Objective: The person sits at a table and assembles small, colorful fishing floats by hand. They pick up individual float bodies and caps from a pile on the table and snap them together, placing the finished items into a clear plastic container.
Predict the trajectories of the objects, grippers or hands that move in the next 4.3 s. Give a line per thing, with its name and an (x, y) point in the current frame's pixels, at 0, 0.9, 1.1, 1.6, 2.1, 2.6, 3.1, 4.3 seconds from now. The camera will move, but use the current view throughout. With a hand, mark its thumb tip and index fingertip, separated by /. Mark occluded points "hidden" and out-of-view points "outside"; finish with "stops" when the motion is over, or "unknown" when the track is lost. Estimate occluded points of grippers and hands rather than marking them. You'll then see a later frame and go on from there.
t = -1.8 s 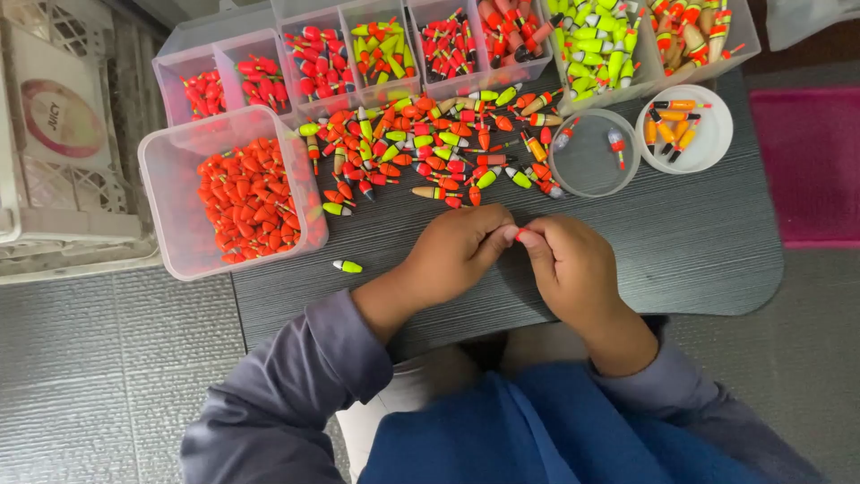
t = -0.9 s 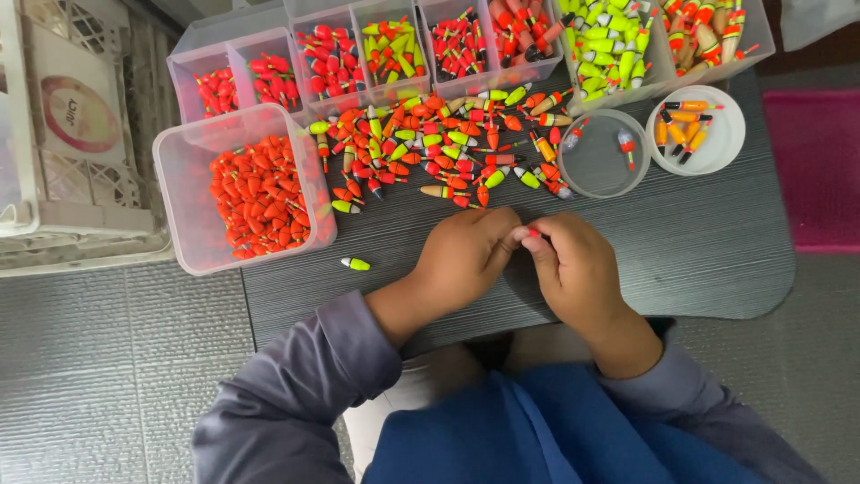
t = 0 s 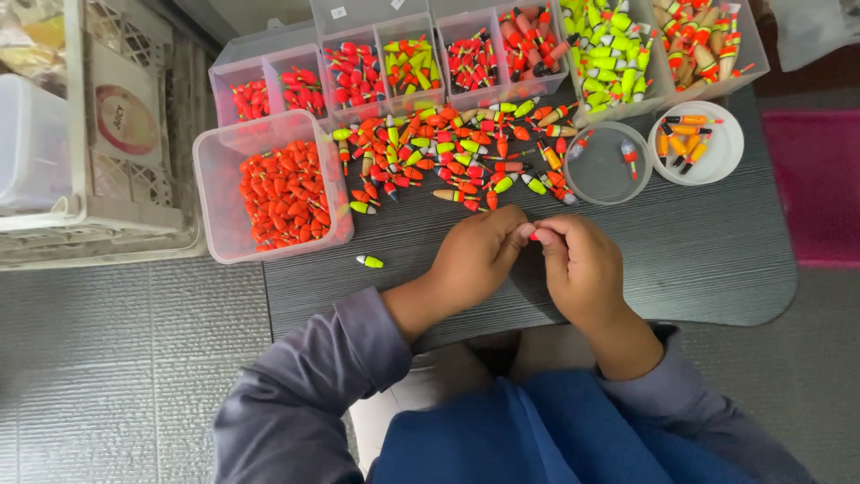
small red fishing float: (533, 235) (445, 216) (386, 115) hidden hidden hidden hidden hidden
neon yellow and white float: hidden hidden hidden hidden (431, 179) (477, 193) stops
left hand: (530, 227)/(525, 236) (451, 222)/(435, 206) (465, 268)/(439, 229) (481, 313)/(502, 292) (428, 191)/(416, 173) (476, 200)/(472, 195) (466, 193)/(474, 203) (480, 198)/(479, 186)
right hand: (542, 229)/(540, 222) (455, 204)/(467, 246) (396, 92)/(409, 149) (377, 148)/(404, 138) (445, 179)/(426, 163) (486, 181)/(473, 166) (491, 174)/(476, 162) (490, 179)/(476, 172)

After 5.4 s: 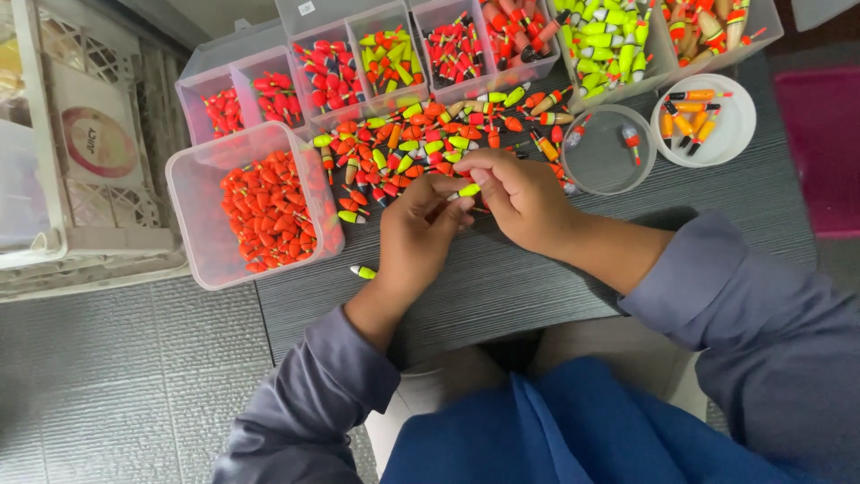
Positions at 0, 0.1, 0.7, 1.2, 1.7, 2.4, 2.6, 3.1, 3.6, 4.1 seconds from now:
red float with white end: hidden hidden hidden hidden (479, 137) (423, 160) (431, 172) (429, 175) stops
left hand: (469, 197)/(466, 183) (464, 198)/(461, 185) (411, 183)/(423, 150) (436, 182)/(431, 156) (427, 179)/(424, 162) (426, 176)/(403, 151) (428, 178)/(424, 173) (427, 180)/(424, 173) (432, 185)/(432, 177) (440, 188)/(432, 177)
right hand: (480, 172)/(459, 164) (481, 170)/(458, 164) outside/(660, 5) (469, 176)/(471, 150) (480, 147)/(473, 123) (438, 156)/(434, 151) (436, 159)/(434, 162) (434, 165)/(445, 181) stops

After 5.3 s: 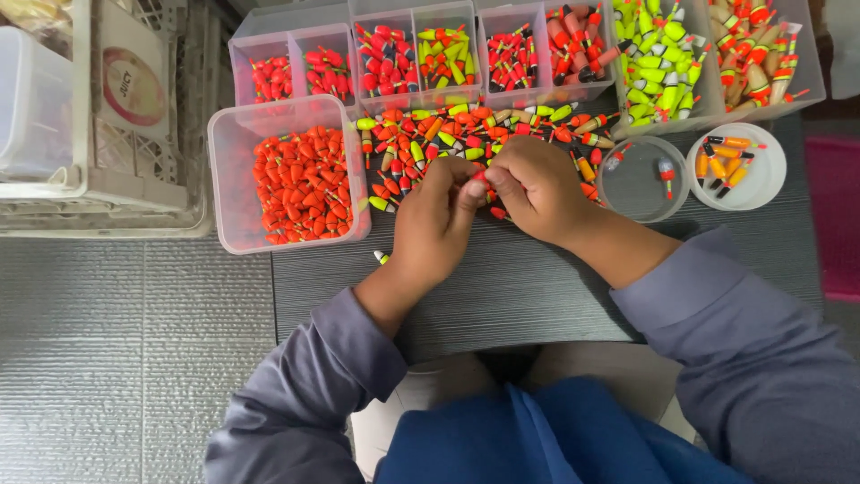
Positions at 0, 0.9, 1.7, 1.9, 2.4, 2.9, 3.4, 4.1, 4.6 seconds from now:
red float with white end: (481, 179) (483, 176) (428, 62) hidden hidden hidden hidden hidden hidden
neon yellow and white float: hidden hidden hidden hidden (383, 127) (501, 192) (513, 190) stops
left hand: (478, 183)/(474, 173) (472, 179)/(475, 166) (507, 230)/(500, 219) (527, 284)/(530, 269) (510, 282)/(503, 266) (485, 186)/(499, 212) (496, 188)/(511, 207) (513, 198)/(504, 182) (507, 194)/(503, 177)
right hand: (490, 169)/(492, 180) (493, 163)/(499, 180) (441, 46)/(463, 86) (371, 82)/(373, 76) (404, 124)/(406, 120) (518, 197)/(517, 189) (532, 180)/(533, 189) stops

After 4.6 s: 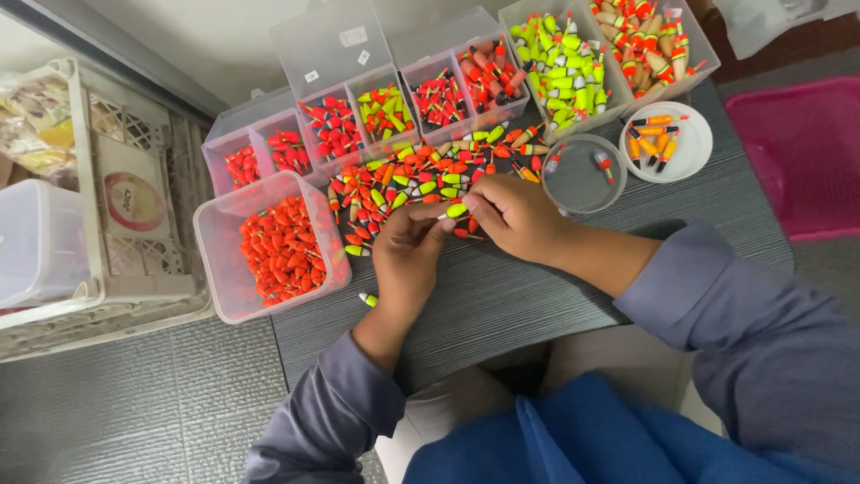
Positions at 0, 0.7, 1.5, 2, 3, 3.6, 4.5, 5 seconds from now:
left hand: (451, 220)/(444, 205) (436, 213)/(442, 199) (445, 220)/(447, 208) (443, 218)/(448, 209) (410, 209)/(414, 195) (396, 213)/(400, 199) (436, 236)/(430, 224) (444, 227)/(436, 219)
right hand: (469, 199)/(474, 210) (465, 198)/(470, 212) (465, 197)/(471, 213) (465, 199)/(471, 213) (585, 63)/(594, 77) (503, 193)/(499, 175) (461, 211)/(455, 197) (464, 204)/(476, 216)

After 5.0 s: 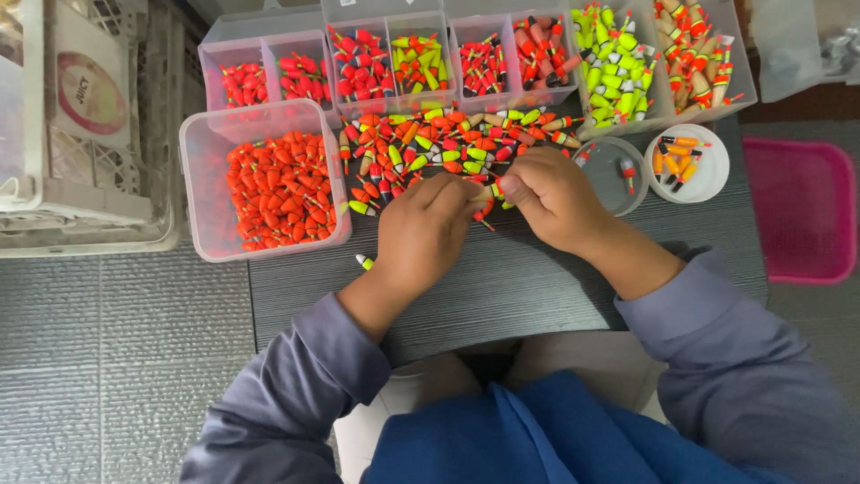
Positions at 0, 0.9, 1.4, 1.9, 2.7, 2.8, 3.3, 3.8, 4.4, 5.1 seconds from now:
tan float with yellow and red bands: (485, 194) (488, 198) (490, 198) (487, 200) (486, 199) (484, 199) (486, 198) (489, 194) (754, 24) hidden
red float with thin stem: (480, 216) (480, 216) (480, 216) (480, 216) (480, 216) (480, 216) (480, 216) (480, 216) (489, 213) (492, 199)
left hand: (479, 202)/(473, 192) (490, 208)/(487, 190) (496, 204)/(487, 194) (491, 208)/(488, 193) (489, 212)/(488, 190) (494, 211)/(488, 189) (478, 196)/(489, 192) (480, 198)/(486, 196) (472, 215)/(496, 205) (487, 210)/(488, 194)
right hand: (503, 183)/(508, 198) (506, 188)/(515, 206) (505, 193)/(512, 207) (504, 195)/(509, 208) (503, 187)/(506, 209) (503, 192)/(508, 209) (502, 189)/(505, 208) (501, 188)/(506, 206) (778, 35)/(763, 55) (502, 206)/(501, 207)

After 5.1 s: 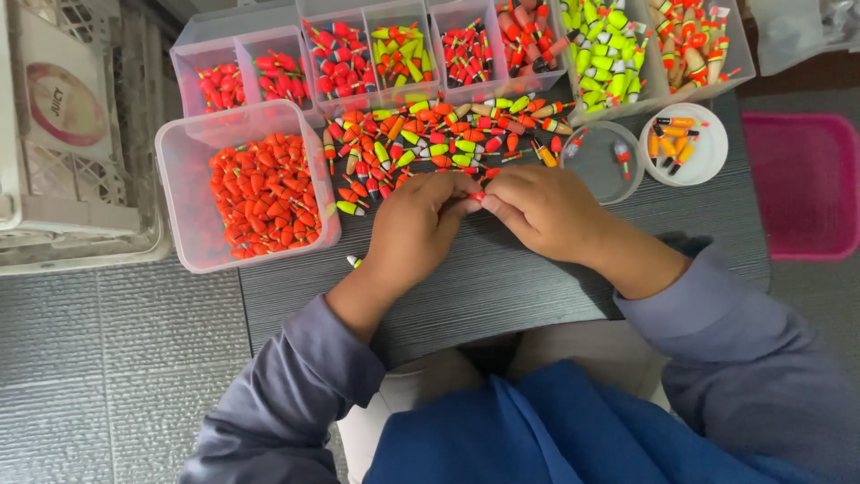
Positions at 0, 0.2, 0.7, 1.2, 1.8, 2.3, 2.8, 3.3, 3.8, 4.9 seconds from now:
left hand: (474, 206)/(473, 189) (479, 202)/(469, 193) (484, 208)/(480, 193) (483, 212)/(475, 194) (477, 202)/(479, 199) (474, 204)/(479, 198) (476, 201)/(478, 189) (475, 203)/(477, 189) (471, 202)/(475, 191) (485, 242)/(490, 212)
right hand: (489, 200)/(488, 201) (487, 189)/(489, 210) (497, 187)/(495, 207) (493, 190)/(493, 214) (493, 188)/(496, 210) (493, 191)/(493, 210) (490, 189)/(492, 207) stops

